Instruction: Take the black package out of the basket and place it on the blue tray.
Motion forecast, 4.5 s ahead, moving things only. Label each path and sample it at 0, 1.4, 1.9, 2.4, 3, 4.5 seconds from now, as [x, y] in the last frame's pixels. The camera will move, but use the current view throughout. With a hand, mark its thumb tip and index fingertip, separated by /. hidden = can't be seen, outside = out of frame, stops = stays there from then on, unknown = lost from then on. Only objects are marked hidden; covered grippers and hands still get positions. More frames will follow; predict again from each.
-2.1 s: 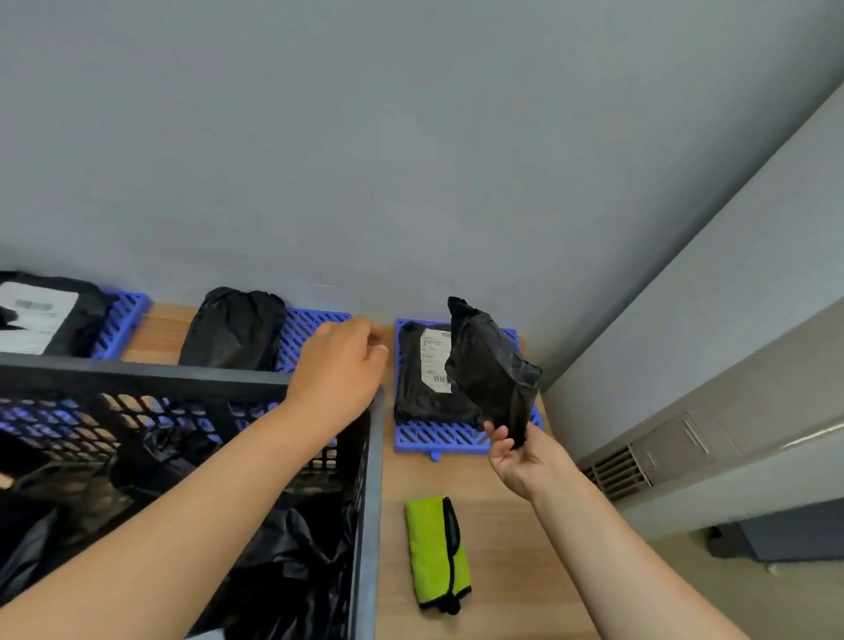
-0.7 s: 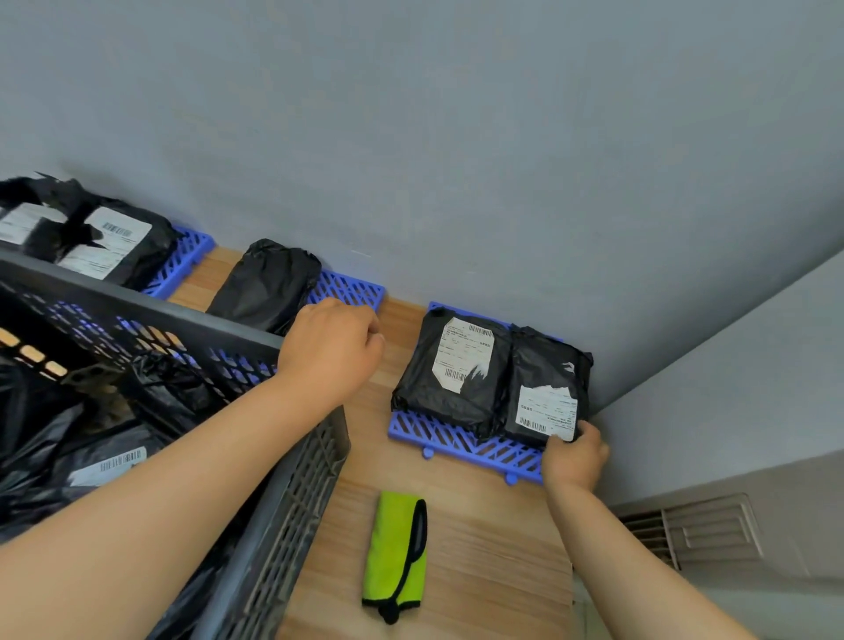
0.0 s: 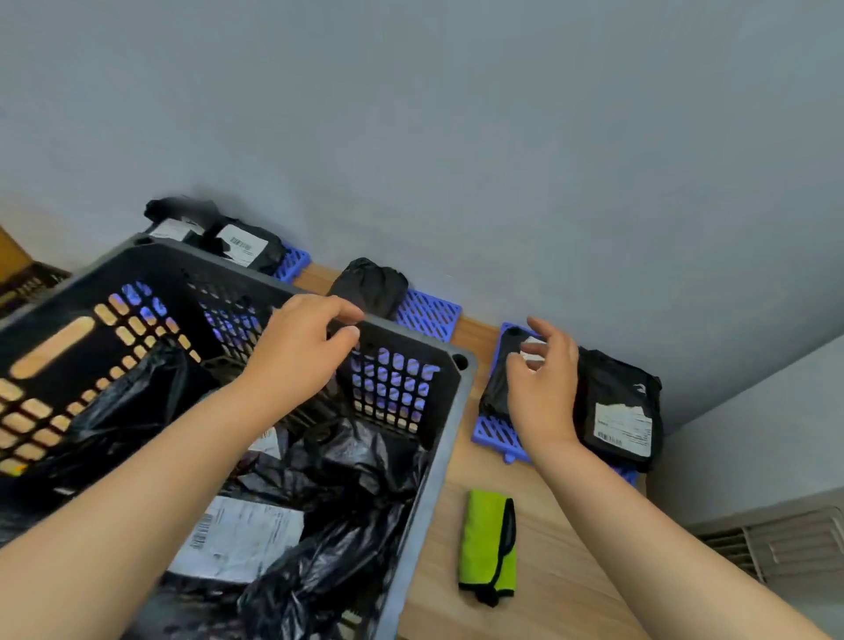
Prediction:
plain black package: [353, 465] [275, 365] [260, 350] [286, 381] [347, 302] [408, 305]
left hand: [353, 322]/[363, 310] [218, 346]/[193, 313] [192, 354]/[175, 295] [231, 417]/[230, 378] [206, 379]/[210, 297] [214, 431]/[232, 357]
right hand: [520, 355]/[528, 320] [315, 363]/[333, 352] [327, 384]/[362, 368] [329, 341]/[308, 367] [342, 330]/[372, 301] [414, 329]/[434, 320]

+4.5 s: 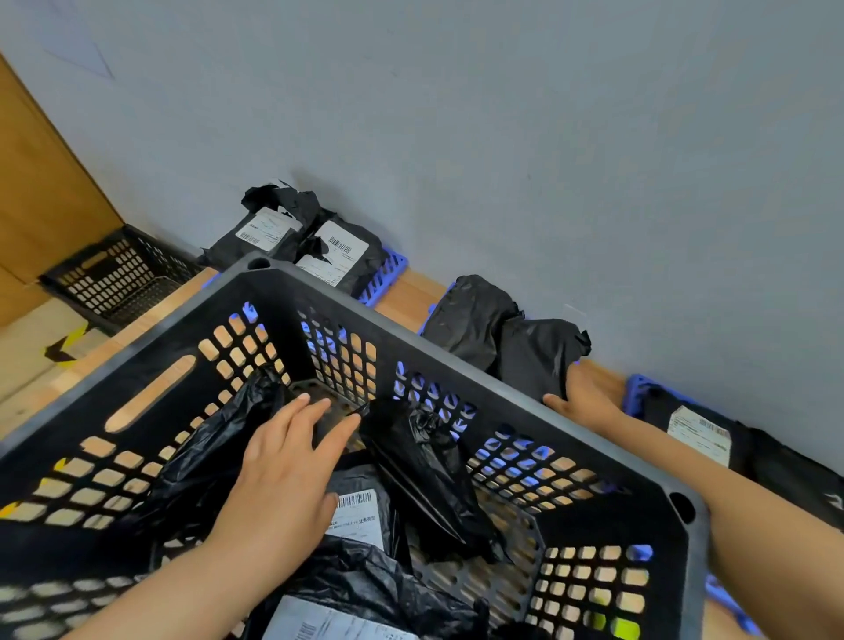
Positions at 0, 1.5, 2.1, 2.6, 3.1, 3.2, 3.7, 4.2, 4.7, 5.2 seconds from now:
plain black package: [538, 356] [556, 355] stops
black package with torn label: [429, 482] [404, 467] [418, 464] [426, 475] [500, 481] [503, 487] [547, 469] outside outside [828, 526]
left hand: [320, 521]/[346, 426] [333, 474]/[351, 396] [362, 498]/[358, 396] [274, 539]/[293, 484] [364, 580]/[407, 476] outside/[403, 469] [443, 547]/[437, 432] [816, 599]/[782, 471] [736, 554]/[726, 485] [695, 537]/[686, 489]
right hand: [547, 391]/[569, 380] [449, 486]/[452, 485] [471, 476]/[458, 490] [565, 475]/[565, 474] [513, 500]/[532, 462] [519, 498]/[538, 460] [568, 522]/[592, 474] outside outside outside

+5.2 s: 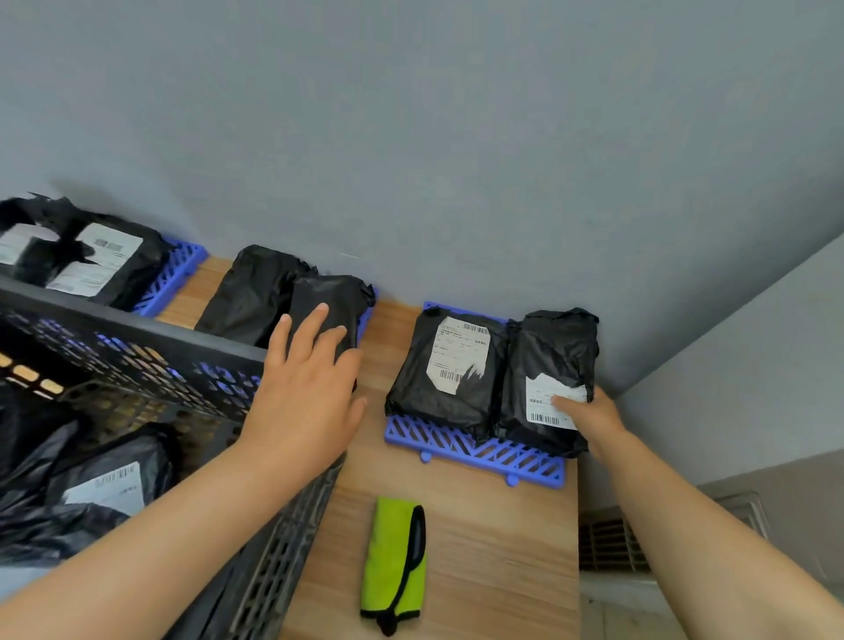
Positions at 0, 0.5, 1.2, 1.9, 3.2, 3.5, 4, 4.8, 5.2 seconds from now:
black package with large label: [40, 561] [40, 561] [40, 561] [40, 561] outside outside outside outside [23, 224]
left hand: [348, 406]/[336, 369] [346, 406]/[336, 369] [268, 384]/[271, 337] outside outside outside outside outside outside
right hand: [550, 404]/[563, 392] [542, 403]/[558, 385] [437, 374]/[442, 328] [4, 503]/outside outside outside outside outside/[39, 204] [25, 240]/[61, 249]

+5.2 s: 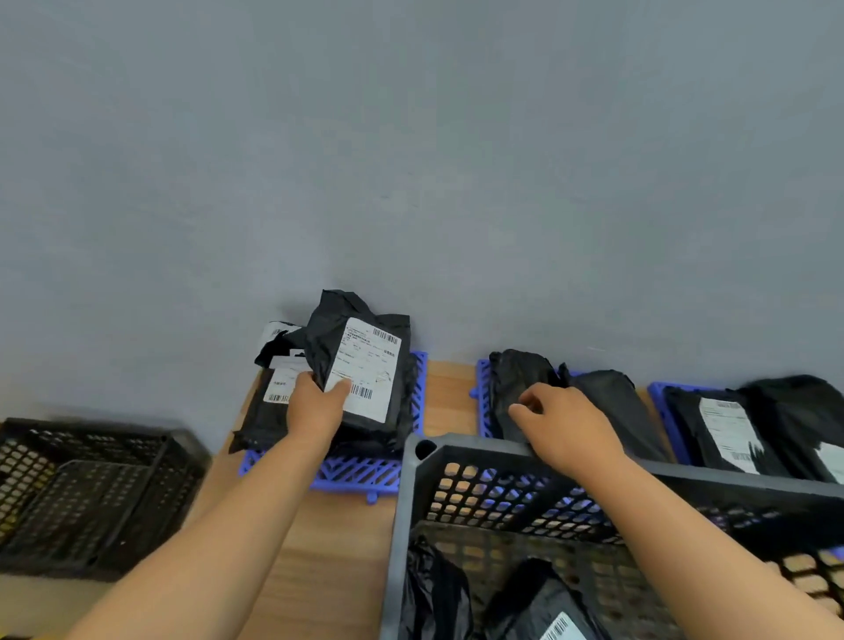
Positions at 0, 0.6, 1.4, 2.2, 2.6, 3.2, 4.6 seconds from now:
black package with large label: [361, 366] [366, 375] [374, 383] stops
black package with label and green-marked sticker: [547, 615] [547, 615] [547, 615] [547, 615] outside outside [541, 477]
left hand: [346, 377]/[329, 377] [376, 414]/[366, 373] [391, 390]/[386, 358] [499, 536]/[482, 457] [488, 535]/[472, 472] [487, 539]/[469, 488] [542, 601]/[485, 501]
right hand: [514, 399]/[518, 399] [518, 395]/[517, 401] [529, 396]/[529, 411] [633, 621]/[608, 576] outside outside [606, 507]/[588, 475]

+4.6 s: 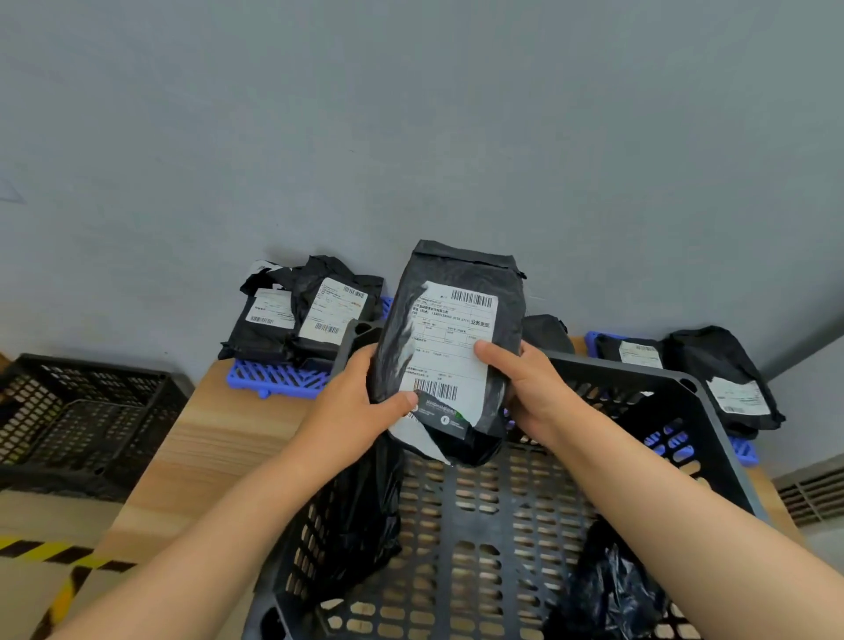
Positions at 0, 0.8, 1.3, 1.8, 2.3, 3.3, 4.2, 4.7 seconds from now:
black package with label and green-marked sticker: [446, 351] [266, 280] [287, 298] [281, 296] stops
black package with torn label: [359, 515] [359, 515] [359, 515] [359, 515] [359, 515] [381, 514] [445, 467] [468, 421]
left hand: [417, 395]/[391, 343] [239, 289]/[230, 280] [258, 300]/[256, 293] [279, 316]/[284, 306] [327, 316]/[330, 293] [354, 373]/[380, 345] [445, 411]/[417, 330] [465, 362]/[452, 328]
right hand: [471, 347]/[467, 334] [400, 299]/[408, 290] [408, 300]/[416, 321] [411, 301]/[414, 321] [402, 302]/[400, 304] [394, 436]/[392, 429] [496, 389]/[465, 388] [527, 363]/[490, 376]

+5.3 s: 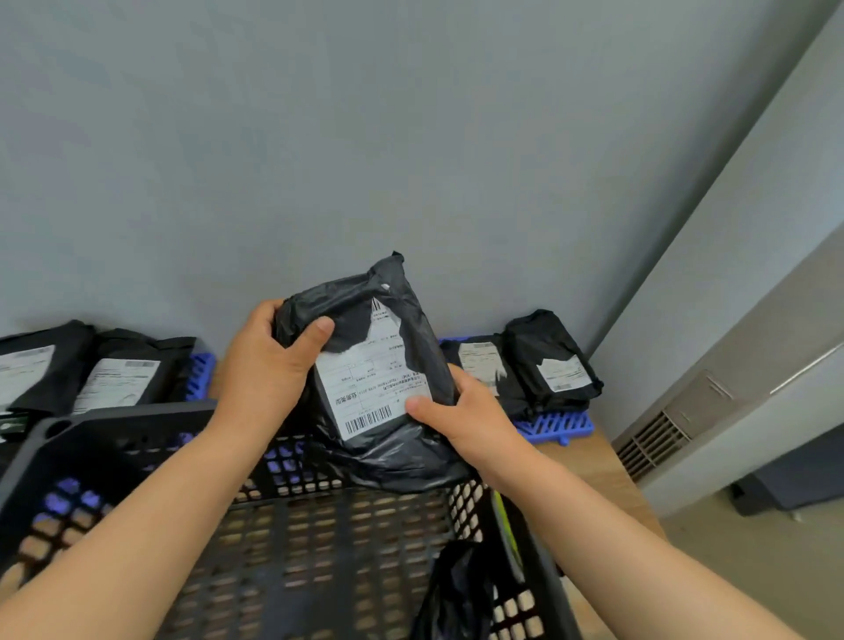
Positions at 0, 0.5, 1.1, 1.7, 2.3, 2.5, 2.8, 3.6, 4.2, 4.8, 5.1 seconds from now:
black package with torn label: [376, 380] [520, 316] [476, 369] [485, 370] [490, 365] stops
crinkled black package with label scraps: [455, 594] [455, 594] [455, 594] [455, 594] [455, 594] [455, 594] outside [360, 570] [342, 524] [332, 503] [296, 502]
left hand: [325, 313]/[306, 306] [444, 329]/[419, 314] [447, 353]/[427, 380] [448, 353]/[428, 380] [465, 400]/[436, 357] [472, 505]/[439, 452] outside/[453, 539] [391, 550]/[367, 517] [368, 492]/[346, 467] [239, 522]/[234, 473] [227, 535]/[214, 505]
right hand: [403, 399]/[408, 377] [546, 327]/[546, 321] [506, 369]/[511, 367] [477, 397]/[472, 373] [452, 345]/[438, 327] [424, 369]/[418, 346] [421, 373]/[418, 360] [420, 370]/[423, 374] [371, 470]/[361, 434] [332, 471]/[323, 459] [302, 468]/[293, 459]

